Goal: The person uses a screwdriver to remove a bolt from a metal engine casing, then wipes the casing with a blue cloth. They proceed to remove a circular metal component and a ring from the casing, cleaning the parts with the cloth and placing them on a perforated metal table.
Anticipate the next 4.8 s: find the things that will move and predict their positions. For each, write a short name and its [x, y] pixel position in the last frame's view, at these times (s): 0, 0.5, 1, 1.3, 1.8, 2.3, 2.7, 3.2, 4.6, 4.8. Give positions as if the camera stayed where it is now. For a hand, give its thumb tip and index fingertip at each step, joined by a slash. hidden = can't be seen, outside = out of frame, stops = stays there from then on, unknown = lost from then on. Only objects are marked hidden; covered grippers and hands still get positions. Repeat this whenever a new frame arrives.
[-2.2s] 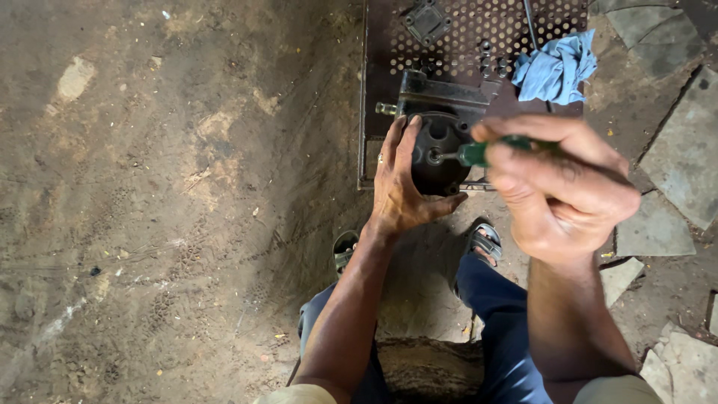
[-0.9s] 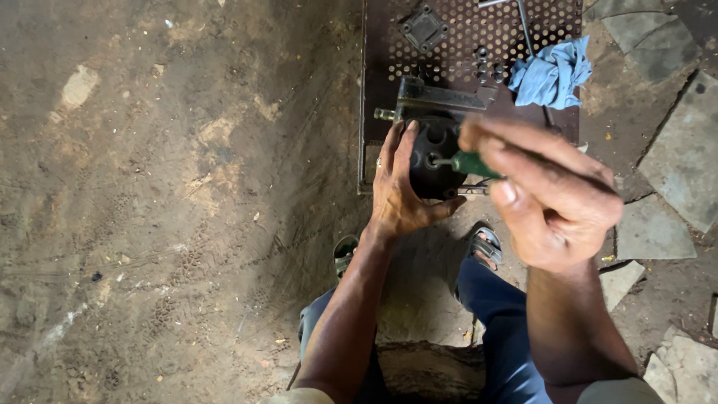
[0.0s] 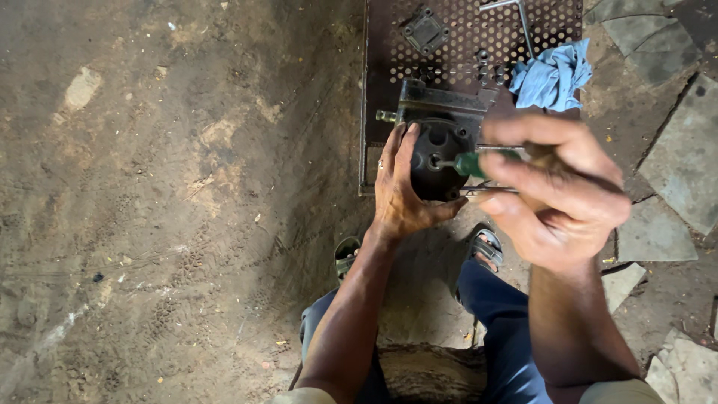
right hand: [487, 196]/[498, 172] [487, 190]/[499, 168] [484, 186]/[494, 165] [474, 189]/[496, 162] [479, 196]/[495, 165] [482, 190]/[485, 177] [473, 197]/[489, 175] [474, 196]/[490, 162] [481, 188]/[493, 165] [472, 194]/[487, 164]

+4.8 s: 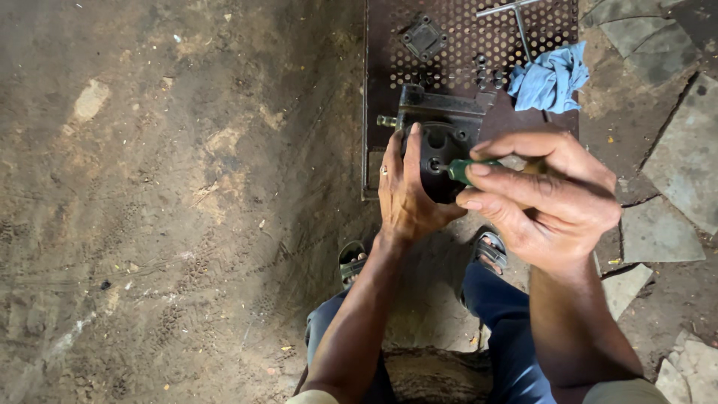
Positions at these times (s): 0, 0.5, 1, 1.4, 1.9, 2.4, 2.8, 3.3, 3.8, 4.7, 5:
green-handled screwdriver: [458, 171] [450, 174] [455, 173] [456, 174] [454, 167] [491, 168] [462, 172] [478, 177] [580, 92] [491, 111] [458, 95]
round metal casing cover: [436, 164] [434, 163] [435, 163] [437, 163] [436, 163] [435, 164] [437, 165] [438, 165] [340, 140] [360, 146] [361, 143]
left hand: [469, 200]/[410, 124] [467, 198]/[408, 126] [468, 200]/[408, 125] [471, 200]/[409, 125] [467, 201]/[409, 126] [468, 200]/[409, 127] [465, 203]/[410, 127] [466, 200]/[410, 131] [309, 152]/[337, 112] [310, 162]/[370, 118] [308, 159]/[373, 117]
right hand: [470, 196]/[484, 167] [469, 193]/[476, 177] [469, 201]/[483, 169] [469, 199]/[483, 178] [471, 195]/[481, 166] [467, 194]/[471, 178] [463, 199]/[477, 168] [476, 192]/[493, 174] [647, 96]/[645, 115] [517, 123]/[520, 130] [488, 133]/[489, 121]

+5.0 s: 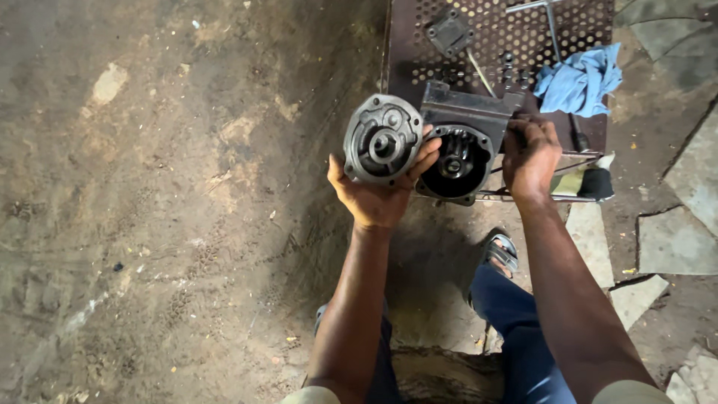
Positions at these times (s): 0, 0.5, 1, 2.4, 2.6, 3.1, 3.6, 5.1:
green-handled screwdriver: [491, 92] [517, 96] stops
round metal casing cover: [383, 140] [386, 138] [410, 145] [421, 157] [421, 157] [443, 167] [431, 165] [410, 158]
blue cloth: [579, 82] [598, 68] [588, 199] [556, 175] [518, 216] [450, 231] [501, 207] [567, 59]
left hand: [329, 154]/[395, 114] [334, 154]/[397, 110] [354, 161]/[422, 123] [371, 171]/[430, 135] [373, 170]/[430, 136] [427, 202]/[447, 137] [385, 177]/[432, 142] [370, 173]/[429, 123]
right hand: [511, 135]/[513, 123] [598, 90]/[615, 69] [562, 178]/[557, 157] [550, 169]/[557, 162] [499, 184]/[506, 172] [435, 225]/[438, 220] [516, 201]/[517, 180] [590, 56]/[627, 9]

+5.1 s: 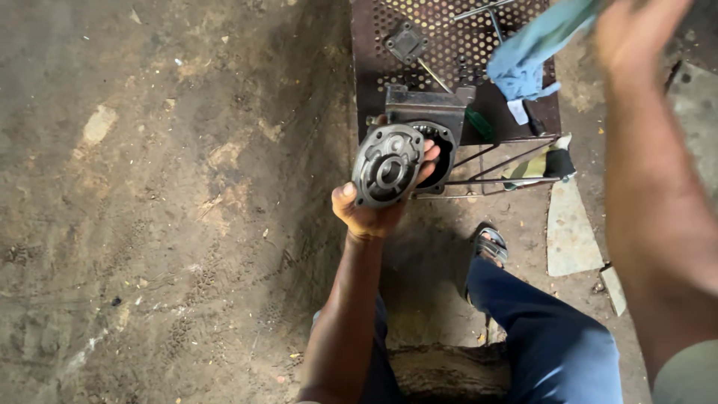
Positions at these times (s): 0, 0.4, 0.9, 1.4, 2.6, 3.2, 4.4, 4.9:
green-handled screwdriver: [461, 103] [457, 93] [572, 174] outside outside outside outside outside
round metal casing cover: [388, 166] [383, 161] [395, 163] [436, 218] [446, 247] [436, 237] [446, 241] [437, 237]
blue cloth: [533, 54] [539, 80] stops
left hand: [350, 184]/[404, 130] [341, 179]/[402, 127] [350, 169]/[411, 127] [390, 222]/[455, 186] [402, 250]/[473, 210] [404, 252]/[455, 196] [418, 254]/[460, 201] [400, 245]/[457, 197]
right hand: [555, 48]/[583, 0] [478, 123]/[487, 99] [565, 167]/[567, 152] [530, 321]/[535, 303] [504, 346]/[516, 331] [497, 377]/[510, 352] [504, 367]/[507, 350] [493, 356]/[495, 339]

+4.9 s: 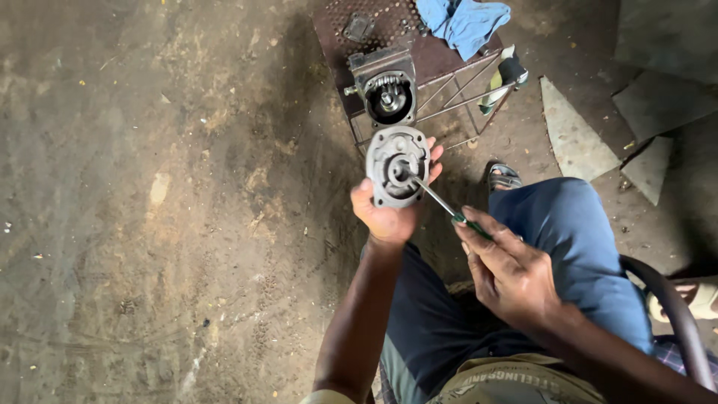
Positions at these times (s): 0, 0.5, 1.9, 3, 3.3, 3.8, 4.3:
green-handled screwdriver: [454, 214] [469, 201] [435, 220] [486, 175] [513, 156] [479, 177] [440, 224]
round metal casing cover: [397, 167] [395, 173] [383, 164] [441, 172] [438, 173] [399, 177] [381, 170]
left hand: [364, 179]/[406, 133] [347, 184]/[417, 144] [354, 181]/[390, 126] [462, 199]/[420, 137] [412, 188]/[376, 127] [367, 176]/[393, 124] [344, 177]/[373, 121]
right hand: [471, 245]/[462, 227] [504, 217]/[488, 202] [462, 230]/[451, 218] [459, 188]/[457, 183] [472, 177]/[477, 184] [456, 202]/[457, 190] [446, 243]/[440, 212]

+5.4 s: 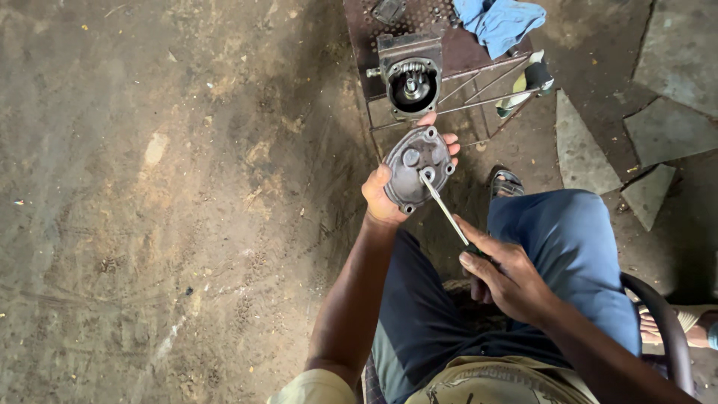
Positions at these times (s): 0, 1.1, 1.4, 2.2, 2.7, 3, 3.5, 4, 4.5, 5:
green-handled screwdriver: [460, 233] [513, 88] [510, 101] [494, 123] [472, 161] [428, 173] [498, 143] [490, 94] [503, 95] hidden
round metal casing cover: [417, 168] [413, 161] [408, 168] [402, 161] [403, 168] [409, 175] [469, 152] [478, 55] [471, 54] [475, 58]
left hand: [382, 168]/[433, 117] [380, 161]/[416, 119] [373, 164]/[411, 123] [359, 155]/[405, 114] [363, 161]/[406, 119] [385, 155]/[406, 138] [421, 160]/[414, 138] [445, 192]/[429, 159] [437, 195]/[422, 162] [434, 197]/[422, 165]
right hand: [463, 259]/[452, 218] [508, 112]/[514, 81] [505, 130]/[507, 100] [500, 128]/[495, 125] [434, 187]/[443, 168] [403, 215]/[422, 160] [506, 140]/[486, 139] [501, 50]/[491, 56] [495, 53]/[491, 60] [483, 62]/[515, 33]

